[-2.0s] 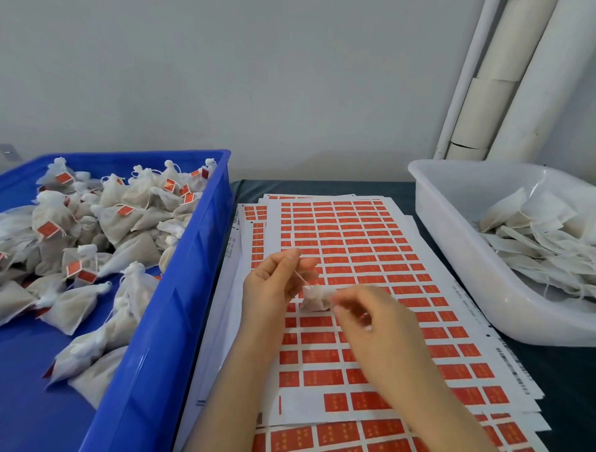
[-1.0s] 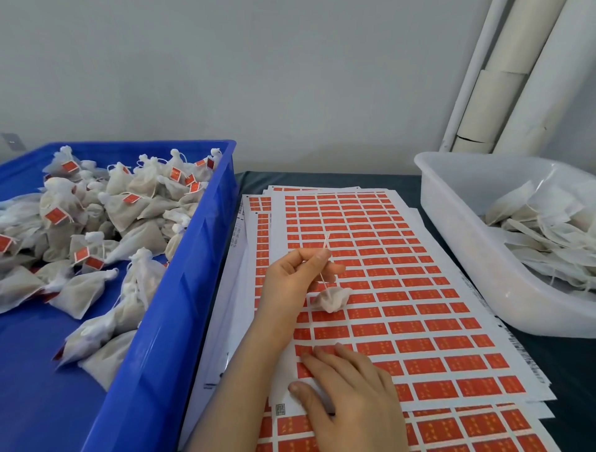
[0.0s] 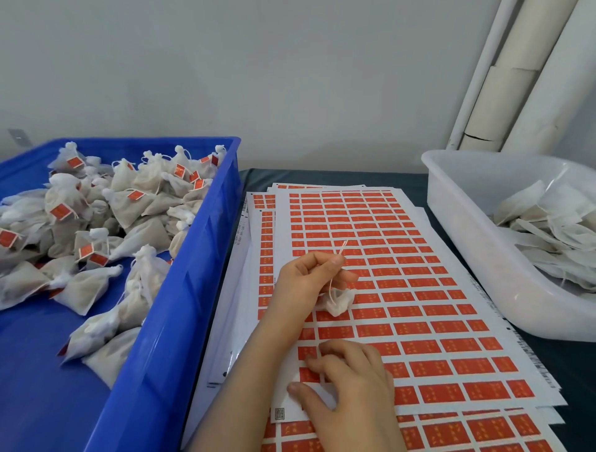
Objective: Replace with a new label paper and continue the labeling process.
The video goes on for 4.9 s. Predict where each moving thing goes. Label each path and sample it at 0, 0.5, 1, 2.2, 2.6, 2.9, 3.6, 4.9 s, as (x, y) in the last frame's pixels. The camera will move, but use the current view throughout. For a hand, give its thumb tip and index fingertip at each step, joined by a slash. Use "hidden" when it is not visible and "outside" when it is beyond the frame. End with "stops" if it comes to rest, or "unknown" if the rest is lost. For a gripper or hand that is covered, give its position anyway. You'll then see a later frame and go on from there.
red sticker label: (310, 375) (310, 375) hidden hidden hidden hidden (302, 374) (334, 366)
right hand: (280, 370)/(292, 338) (283, 408)/(291, 391) (281, 419)/(290, 390) (288, 413)/(295, 391) (291, 361)/(287, 349) (282, 382)/(292, 348) (293, 370)/(294, 347) (344, 339)/(339, 342)

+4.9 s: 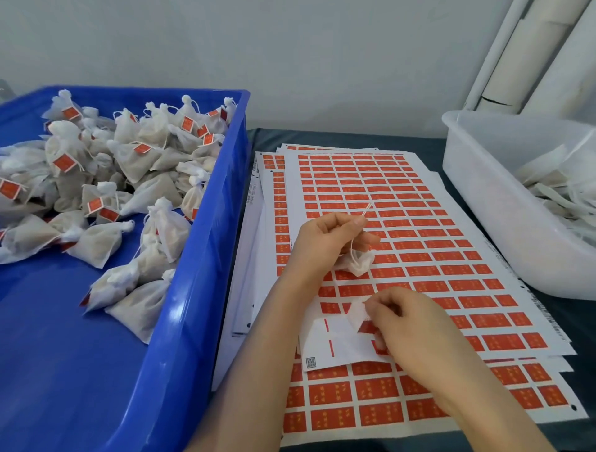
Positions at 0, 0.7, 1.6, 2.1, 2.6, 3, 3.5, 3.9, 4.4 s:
white drawstring tea bag: (357, 262) (358, 260) (364, 265) (368, 265) (368, 266) (367, 263) (365, 264) (361, 255) (365, 251)
red sticker label: (360, 317) (417, 178) (366, 214) (367, 214) (368, 213) (366, 212) (371, 218) (364, 216) (373, 215)
left hand: (361, 212)/(370, 223) (363, 207)/(366, 210) (353, 209)/(371, 209) (354, 209)/(372, 211) (355, 204)/(371, 210) (373, 215)/(379, 209) (369, 219)/(359, 198) (357, 211)/(342, 215) (374, 218)/(373, 204)
right hand: (365, 294)/(360, 297) (417, 175)/(422, 169) (370, 205)/(378, 184) (365, 207)/(375, 190) (365, 208)/(374, 191) (372, 205)/(374, 194) (378, 199)/(378, 201) (375, 205)/(375, 210) (376, 203)/(377, 207)

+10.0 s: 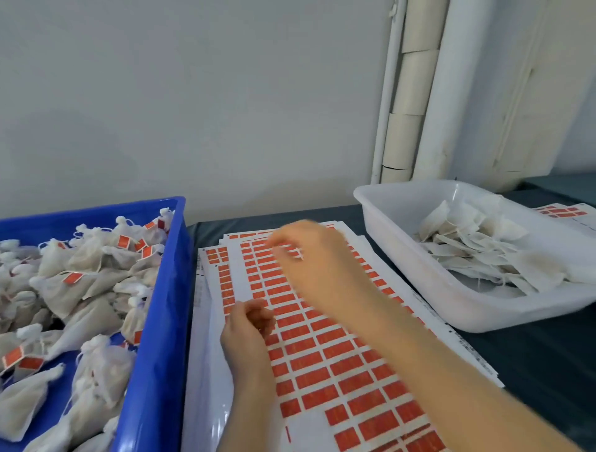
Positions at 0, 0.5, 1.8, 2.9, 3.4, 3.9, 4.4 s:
white drawstring tea bag: hidden (449, 262) (324, 315) (302, 322) (306, 329) (304, 330) (293, 325)
left hand: (245, 296)/(262, 301) (246, 300)/(266, 305) (299, 291)/(310, 287) (311, 295)/(301, 291) (310, 294)/(310, 287) (303, 300)/(303, 305) (308, 306)/(301, 300)
right hand: (267, 247)/(261, 234) (440, 251)/(435, 256) (326, 273)/(316, 277) (312, 294)/(309, 293) (317, 286)/(312, 291) (340, 267)/(330, 273) (305, 302)/(299, 300)

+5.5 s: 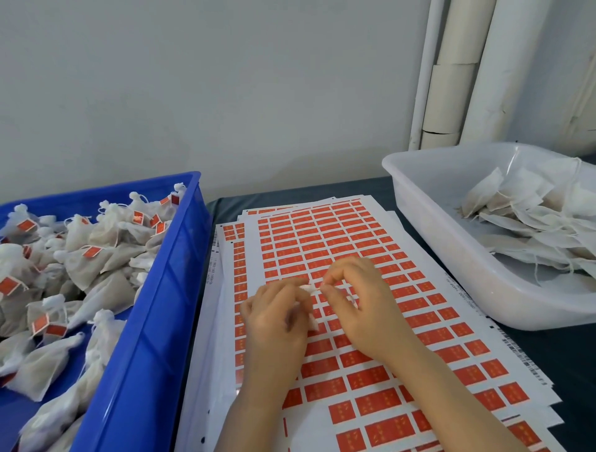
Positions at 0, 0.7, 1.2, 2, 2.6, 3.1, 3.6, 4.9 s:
white drawstring tea bag: (308, 306) (287, 281) (292, 287) (292, 296) (300, 322) (302, 324) (303, 309) (315, 334)
left hand: (306, 300)/(317, 304) (286, 273)/(297, 266) (296, 287)/(292, 283) (286, 287)/(284, 286) (279, 284)/(275, 282) (274, 282)/(288, 294) (275, 281)/(297, 288) (302, 287)/(317, 295)
right hand: (316, 285)/(317, 287) (288, 314)/(282, 310) (300, 304)/(301, 306) (311, 288)/(310, 291) (302, 302)/(300, 312) (301, 307)/(298, 315) (307, 295)/(302, 301) (316, 281)/(295, 281)

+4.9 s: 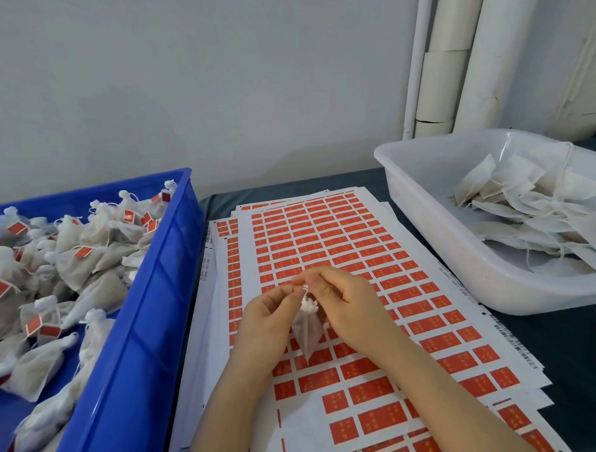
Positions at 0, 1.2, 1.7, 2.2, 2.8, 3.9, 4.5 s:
white drawstring tea bag: (307, 326) (308, 318) (301, 304) (306, 308) (271, 304) (301, 317) (285, 307)
left hand: (293, 280)/(309, 288) (307, 270)/(307, 267) (318, 290)/(310, 277) (323, 295)/(326, 271) (289, 288)/(280, 282) (307, 275)/(320, 279) (284, 261)/(299, 267)
right hand: (306, 273)/(286, 273) (328, 266)/(312, 276) (349, 265)/(352, 263) (357, 256)/(355, 257) (330, 254)/(323, 259) (316, 262)/(309, 252) (262, 390)/(267, 342)

